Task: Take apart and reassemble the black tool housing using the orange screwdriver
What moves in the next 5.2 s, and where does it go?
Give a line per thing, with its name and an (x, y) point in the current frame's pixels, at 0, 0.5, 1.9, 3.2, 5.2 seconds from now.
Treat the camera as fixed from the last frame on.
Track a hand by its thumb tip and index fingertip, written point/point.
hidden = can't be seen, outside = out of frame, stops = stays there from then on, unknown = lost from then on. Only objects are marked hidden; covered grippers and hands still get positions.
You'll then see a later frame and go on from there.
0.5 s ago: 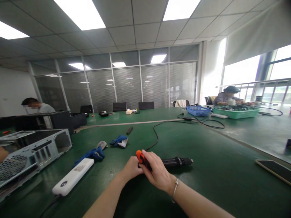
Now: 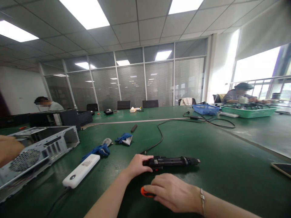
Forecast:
orange-handled screwdriver: (146, 193) (164, 196) stops
black corded power tool body: (169, 163) (169, 163) (243, 149) (248, 154) (237, 151)
black housing cover: (166, 160) (164, 161) (236, 144) (217, 145) (166, 170)
left hand: (153, 172)/(155, 157) (153, 171)/(155, 157) (152, 166)/(153, 159) (152, 166)/(153, 160) (154, 179)/(153, 167)
right hand: (157, 199)/(144, 191) (166, 166)/(162, 160) (239, 148)/(245, 151) (222, 149)/(225, 150) (234, 152)/(237, 155)

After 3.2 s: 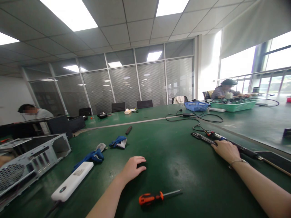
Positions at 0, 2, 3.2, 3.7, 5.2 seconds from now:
black corded power tool body: (234, 146) (225, 144) (162, 156) (160, 158) (156, 156)
black housing cover: (207, 140) (160, 171) (160, 171) (155, 156) (153, 155)
left hand: (146, 168)/(148, 161) (148, 181)/(147, 169) (149, 183)/(148, 170) (145, 164)/(145, 154) (138, 160)/(142, 153)
right hand: (212, 144)/(214, 145) (222, 146)/(225, 148) (167, 158)/(162, 150) (166, 162)/(160, 152) (159, 158)/(155, 152)

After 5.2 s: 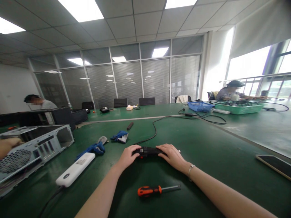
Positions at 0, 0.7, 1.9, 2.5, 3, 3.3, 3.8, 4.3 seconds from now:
orange-handled screwdriver: (157, 190) (157, 190) (157, 190) (157, 190) (163, 138) (157, 151) (158, 151) (153, 152)
black corded power tool body: (156, 152) (157, 152) (156, 152) (160, 155) (162, 156) (165, 154) stops
black housing cover: (153, 150) (153, 150) (152, 150) (153, 153) (157, 154) (152, 155) (151, 156) (150, 157)
left hand: (139, 154)/(142, 148) (139, 153)/(142, 147) (140, 158)/(144, 148) (145, 164)/(148, 150) (150, 163)/(152, 150) (152, 163)/(155, 155) stops
right hand: (159, 154)/(156, 148) (159, 153)/(156, 147) (159, 154)/(156, 149) (156, 181)/(151, 165) (158, 143)/(161, 127) (157, 154)/(153, 140) (157, 155)/(153, 142) (156, 156)/(150, 145)

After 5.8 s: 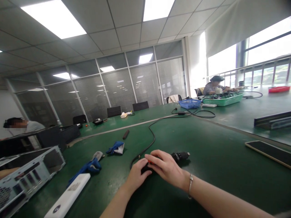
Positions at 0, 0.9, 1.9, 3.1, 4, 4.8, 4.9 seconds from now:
orange-handled screwdriver: (150, 162) (153, 155) (152, 160) (153, 157) (153, 160) (153, 158) (153, 157)
right hand: (152, 165)/(145, 156) (155, 161)/(149, 147) (153, 164)/(145, 152) (154, 162)/(148, 149) (153, 163)/(146, 152) (153, 163)/(146, 150) (153, 161)/(147, 148)

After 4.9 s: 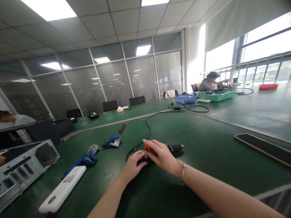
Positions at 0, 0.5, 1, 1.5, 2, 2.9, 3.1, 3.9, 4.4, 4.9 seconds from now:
orange-handled screwdriver: (149, 150) (148, 141) (144, 139) (145, 139) (144, 141) (144, 144) (144, 143) (144, 143) (145, 141) (146, 140)
left hand: (147, 164)/(150, 155) (146, 165)/(147, 151) (147, 163)/(149, 152) (146, 163)/(149, 152) (147, 163)/(149, 153) (147, 163)/(150, 154) (147, 163)/(150, 155) (146, 163)/(149, 152) (145, 163)/(145, 153) (142, 164)/(144, 151)
right hand: (149, 153)/(143, 141) (148, 144)/(144, 132) (143, 142)/(138, 130) (145, 143)/(141, 131) (144, 145)/(140, 133) (143, 147)/(139, 136) (144, 147)/(138, 136) (144, 145)/(139, 136) (146, 145)/(141, 133) (146, 144)/(141, 133)

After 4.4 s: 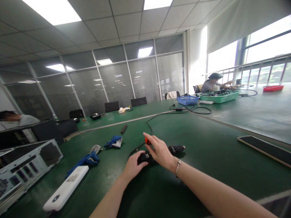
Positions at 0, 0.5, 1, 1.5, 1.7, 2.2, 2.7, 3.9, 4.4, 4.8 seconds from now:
orange-handled screwdriver: (147, 142) (148, 141) (145, 147) (136, 155) (133, 151) (134, 154) (134, 158) (136, 157) (135, 157) (135, 154)
black housing cover: (149, 156) (149, 155) (167, 150) (163, 151) stops
left hand: (147, 164)/(147, 153) (144, 164)/(146, 152) (144, 164)/(146, 155) (142, 162)/(144, 160) (141, 162)/(143, 161) (139, 162)/(142, 162) (140, 161)/(144, 157) (140, 161)/(145, 156) (141, 161)/(146, 155) (140, 162)/(144, 160)
right hand: (148, 145)/(143, 134) (149, 145)/(144, 133) (147, 152)/(143, 140) (136, 157)/(130, 150) (137, 154)/(128, 145) (136, 156)/(129, 147) (136, 159)/(129, 152) (137, 160)/(130, 151) (137, 160)/(129, 152) (137, 158)/(131, 148)

